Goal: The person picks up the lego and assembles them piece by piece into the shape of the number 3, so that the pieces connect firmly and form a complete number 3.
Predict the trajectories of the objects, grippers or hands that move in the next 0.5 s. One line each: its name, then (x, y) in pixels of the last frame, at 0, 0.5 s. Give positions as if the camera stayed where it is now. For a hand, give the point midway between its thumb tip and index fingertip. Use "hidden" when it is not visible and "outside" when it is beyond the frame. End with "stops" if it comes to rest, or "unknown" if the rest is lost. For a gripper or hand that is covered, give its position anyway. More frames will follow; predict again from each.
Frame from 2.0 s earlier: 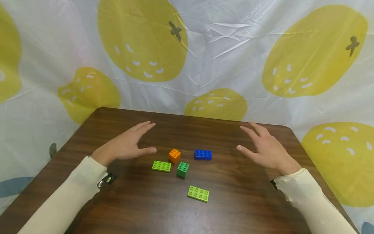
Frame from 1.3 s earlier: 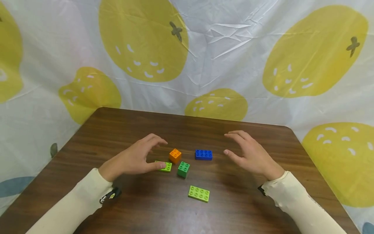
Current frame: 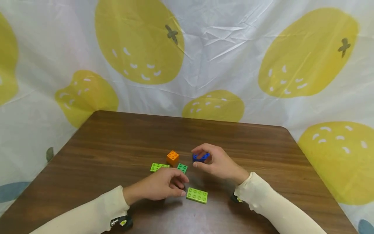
right hand: (194, 157) (188, 162)

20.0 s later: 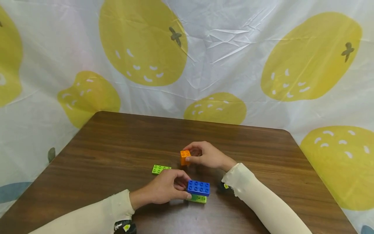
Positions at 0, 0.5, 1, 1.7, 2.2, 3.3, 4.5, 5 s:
orange square lego brick: (185, 157) (193, 155) (198, 159) (201, 169) (197, 175) (195, 181) stops
right hand: (187, 153) (195, 152) (199, 156) (201, 165) (198, 171) (196, 178) (196, 182) (196, 183)

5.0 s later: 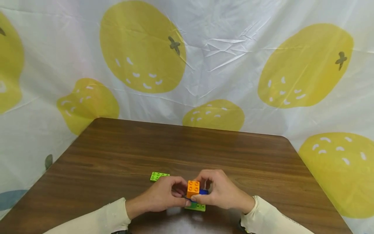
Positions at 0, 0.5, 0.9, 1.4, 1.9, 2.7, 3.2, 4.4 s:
blue rectangular lego brick: (203, 192) (203, 192) (201, 200) (202, 197) stops
lime green flat lego plate: (159, 175) (159, 175) (159, 175) (159, 175) (159, 175) (159, 175) (158, 177) (175, 169)
right hand: (194, 190) (193, 188) (194, 182) (189, 168) (178, 165) (170, 169) (169, 175) (176, 167)

